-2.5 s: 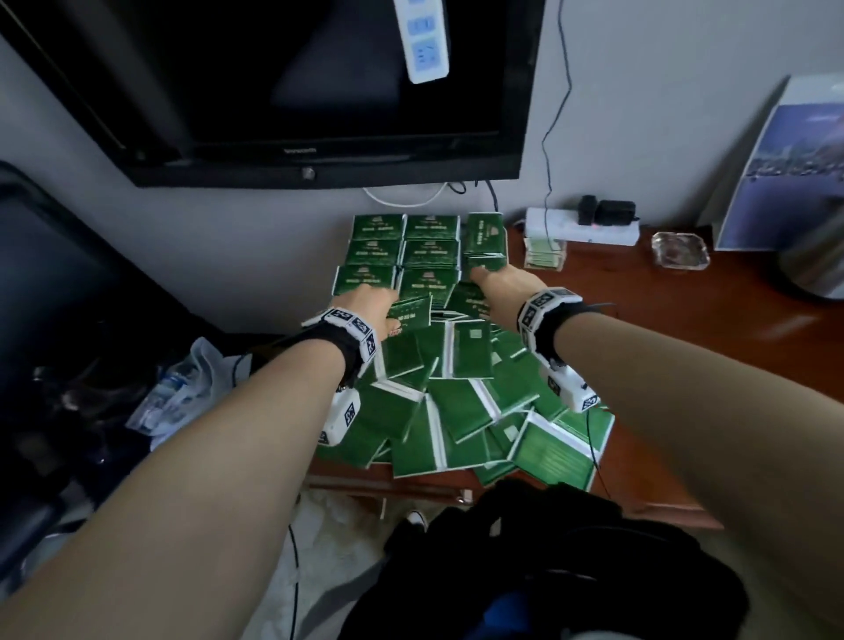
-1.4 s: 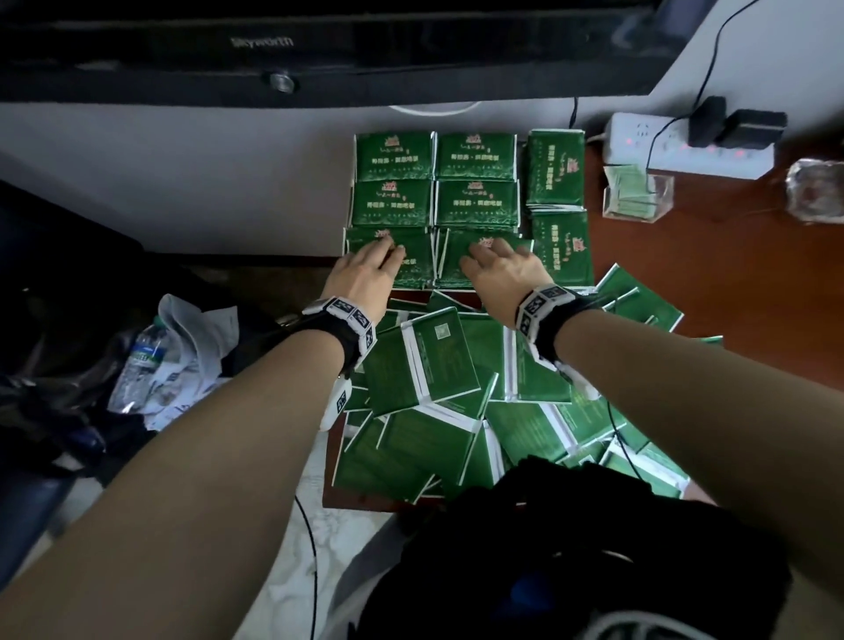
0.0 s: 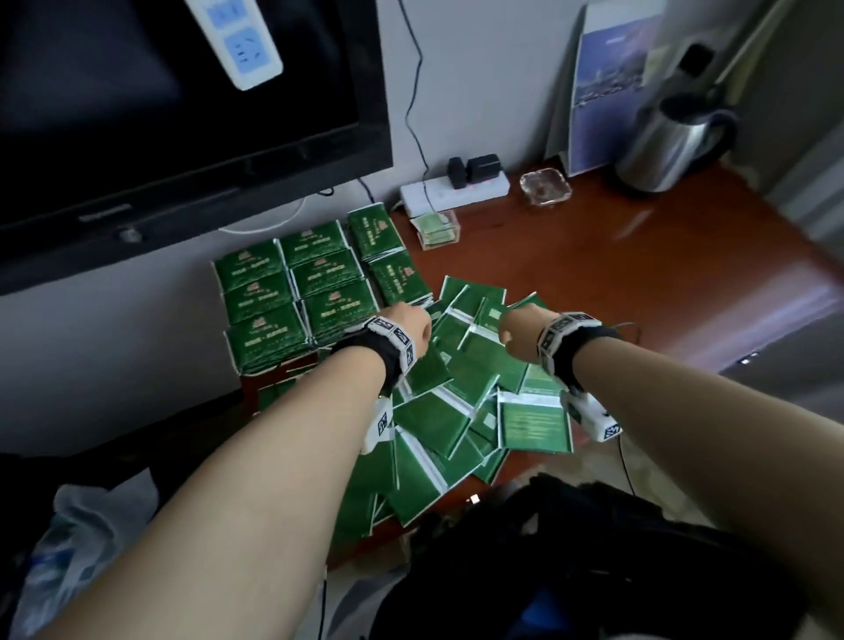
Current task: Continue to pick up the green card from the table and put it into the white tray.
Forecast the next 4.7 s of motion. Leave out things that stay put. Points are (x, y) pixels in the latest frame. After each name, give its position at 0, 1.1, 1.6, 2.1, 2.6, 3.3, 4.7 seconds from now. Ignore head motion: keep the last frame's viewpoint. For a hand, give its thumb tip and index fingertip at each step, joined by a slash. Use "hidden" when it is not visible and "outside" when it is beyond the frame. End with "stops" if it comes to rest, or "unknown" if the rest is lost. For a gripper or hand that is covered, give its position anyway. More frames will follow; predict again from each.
green card: (494, 363) (494, 363) (497, 356) (522, 345) (577, 330) (566, 345) (593, 359)
green card: (525, 321) (525, 321) (529, 329) (561, 310) (634, 276) (643, 287) (676, 312)
left hand: (422, 334)/(426, 338) (491, 343)/(494, 342) (493, 335)/(465, 308) (524, 318)/(502, 305) (584, 305)/(556, 297) (575, 314)/(549, 294) (685, 366)/(611, 330)
right hand: (514, 335)/(509, 338) (579, 313)/(573, 320) (554, 328)/(560, 319) (601, 303)/(597, 303) (671, 267)/(676, 265) (621, 280)/(592, 271) (679, 357)/(644, 308)

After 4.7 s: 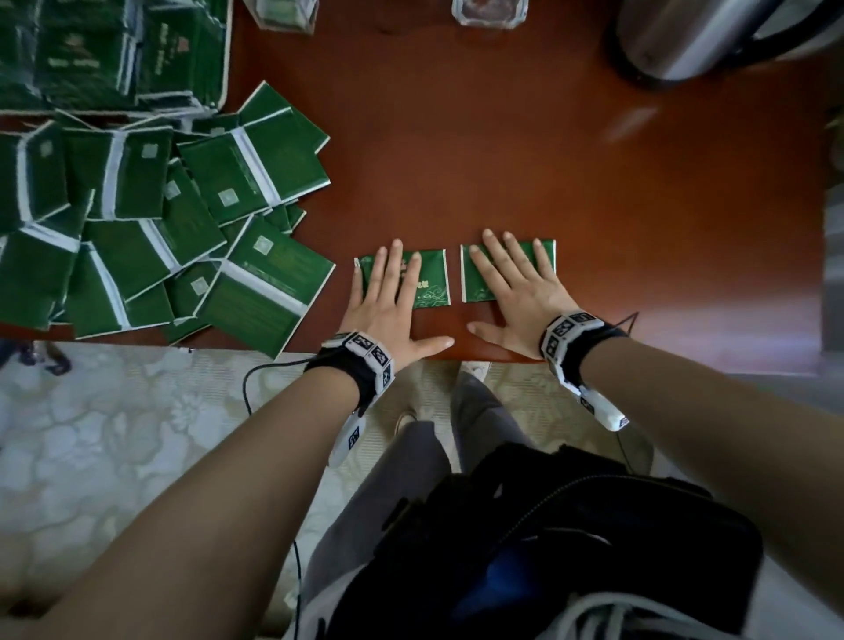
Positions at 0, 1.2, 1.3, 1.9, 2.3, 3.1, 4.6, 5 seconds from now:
green card: (404, 278) (229, 324) (160, 323) outside outside outside outside outside
green card: (508, 271) (363, 291) (300, 274) outside outside (99, 21) (171, 64) (163, 58)
left hand: (454, 338)/(412, 254) (212, 345)/(193, 289) (145, 343)/(117, 277) outside outside outside (162, 21)/outside (133, 38)/(118, 16)
right hand: (467, 325)/(477, 247) (417, 301)/(382, 277) (352, 279)/(319, 263) (7, 149)/(31, 123) outside/(17, 59) (136, 23)/outside (174, 8)/outside (161, 29)/(207, 26)

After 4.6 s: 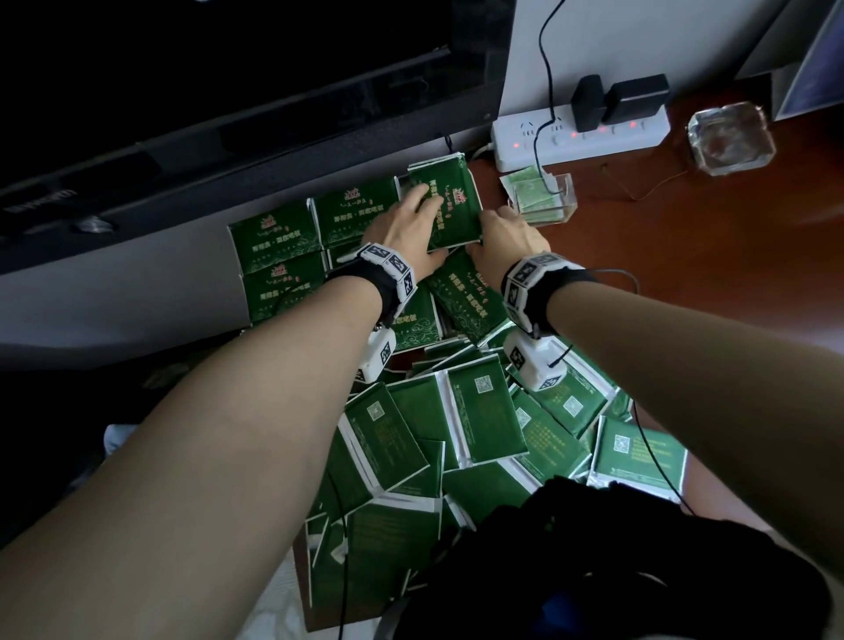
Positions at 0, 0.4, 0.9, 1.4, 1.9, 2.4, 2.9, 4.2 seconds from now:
left hand: (439, 255)/(432, 205) (448, 285)/(429, 270) (444, 299)/(430, 296) (450, 287)/(431, 293) (437, 260)/(419, 265) (441, 254)/(414, 236) (442, 251)/(415, 240) (432, 250)/(416, 243)
right hand: (469, 245)/(483, 228) (470, 269)/(503, 252) (485, 275)/(506, 276) (489, 263)/(507, 270) (484, 242)/(506, 247) (470, 234)/(489, 233) (472, 225)/(492, 233) (494, 240)/(501, 232)

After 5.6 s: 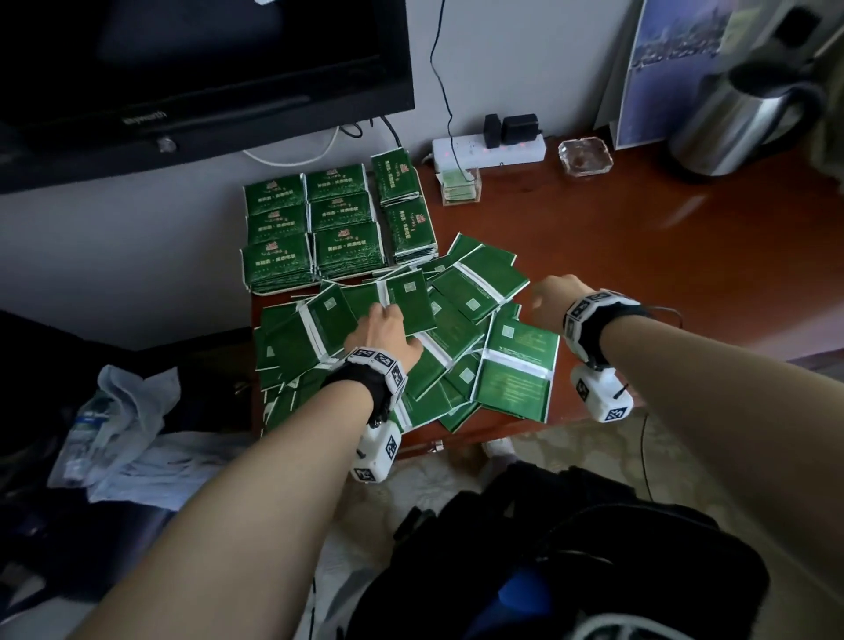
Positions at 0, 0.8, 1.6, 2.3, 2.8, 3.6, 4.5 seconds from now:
green card: (439, 340) (439, 340) (527, 300) (528, 313) (559, 301) (605, 373) (664, 279)
green card: (480, 282) (477, 282) (602, 283) (601, 277) (655, 255) (708, 330) (741, 252)
green card: (388, 305) (394, 304) (427, 338) stops
left hand: (416, 338)/(395, 316) (416, 321)/(397, 302) (575, 319)/(557, 292) (532, 304)/(497, 279) (564, 273)/(567, 263) (665, 411)/(653, 339) (710, 302)/(669, 252)
right hand: (541, 306)/(538, 310) (486, 291)/(513, 256) (618, 295)/(641, 291) (616, 279)/(632, 270) (662, 237)/(650, 230) (699, 382)/(675, 321) (752, 246)/(724, 236)

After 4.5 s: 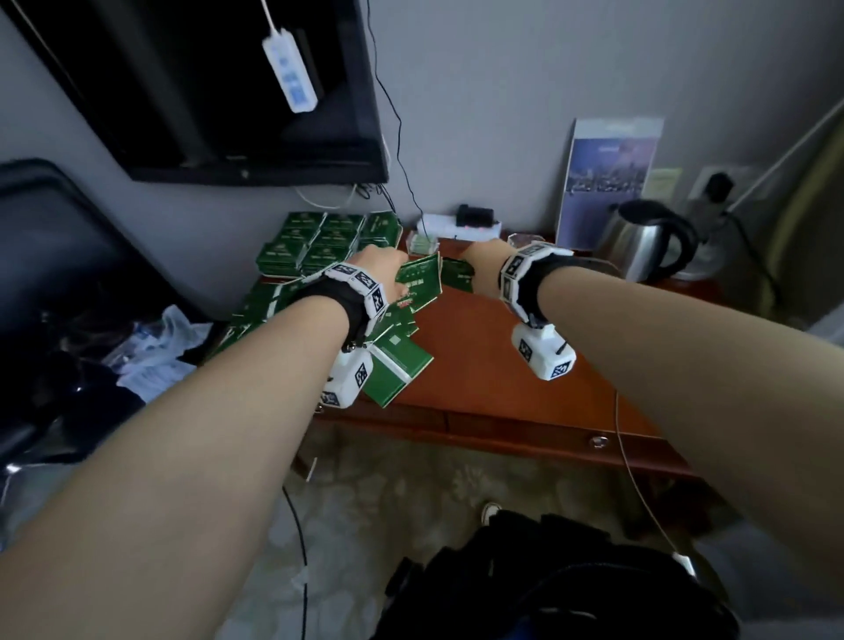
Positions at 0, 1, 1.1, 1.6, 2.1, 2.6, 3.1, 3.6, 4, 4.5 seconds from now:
green card: (417, 282) (293, 255) (289, 256) (286, 237) (300, 217) (303, 229) (307, 225) (309, 226) (304, 220) (304, 220)
green card: (459, 274) (336, 244) (330, 244) (320, 232) (335, 216) (342, 228) stops
left hand: (406, 285)/(403, 258) (278, 251)/(283, 238) (274, 250)/(278, 242) (270, 228)/(280, 228) (281, 216)/(299, 209) (289, 232)/(304, 221) (296, 225)/(307, 214) (294, 226)/(310, 213) (299, 225)/(305, 214) (311, 246)/(319, 241)
right hand: (469, 274)/(470, 271) (343, 238)/(345, 238) (333, 239)/(338, 238) (334, 233)/(332, 233) (336, 218)/(336, 205) (342, 234)/(338, 219) (342, 231)/(338, 216) (344, 234)/(338, 216) (341, 231)/(337, 216) (367, 251)/(370, 248)

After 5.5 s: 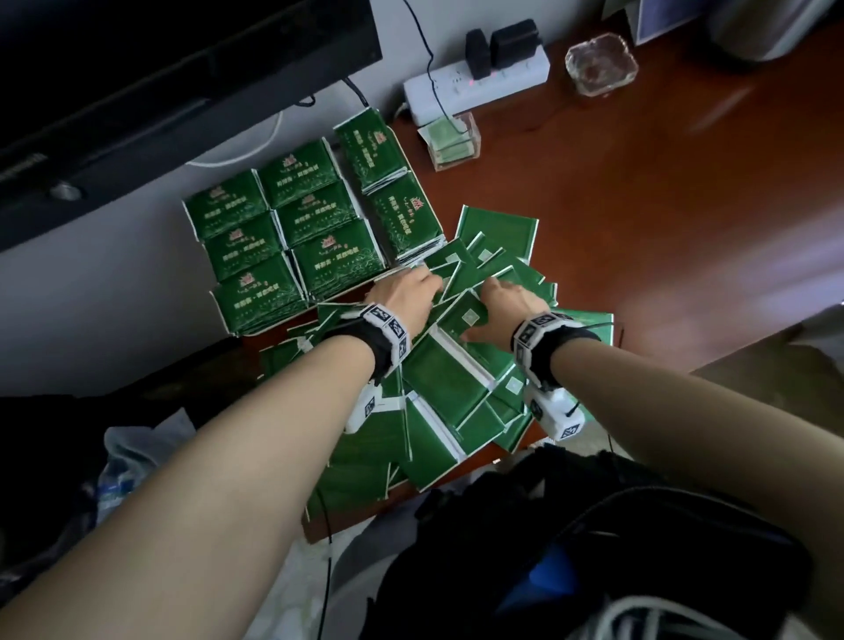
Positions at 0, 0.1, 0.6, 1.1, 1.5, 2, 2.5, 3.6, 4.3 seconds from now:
green card: (458, 359) (458, 357) (472, 369) (528, 321) (639, 240) (709, 207) (733, 245) (782, 274) (452, 287)
green card: (442, 273) (442, 273) (491, 272) (524, 254) (614, 195) (677, 203) (693, 240) (836, 366) (434, 394)
left hand: (417, 305)/(430, 294) (441, 291)/(451, 281) (502, 283)/(513, 263) (512, 228)/(507, 219) (562, 175)/(556, 167) (621, 206)/(617, 196) (691, 294)/(644, 239) (731, 355)/(712, 345) (382, 393)/(369, 362)
right hand: (458, 335)/(486, 298) (460, 335)/(487, 300) (485, 328)/(500, 303) (549, 291)/(563, 283) (667, 196)/(656, 188) (728, 184)/(711, 168) (728, 284)/(706, 229) outside/(807, 267) (496, 270)/(454, 259)

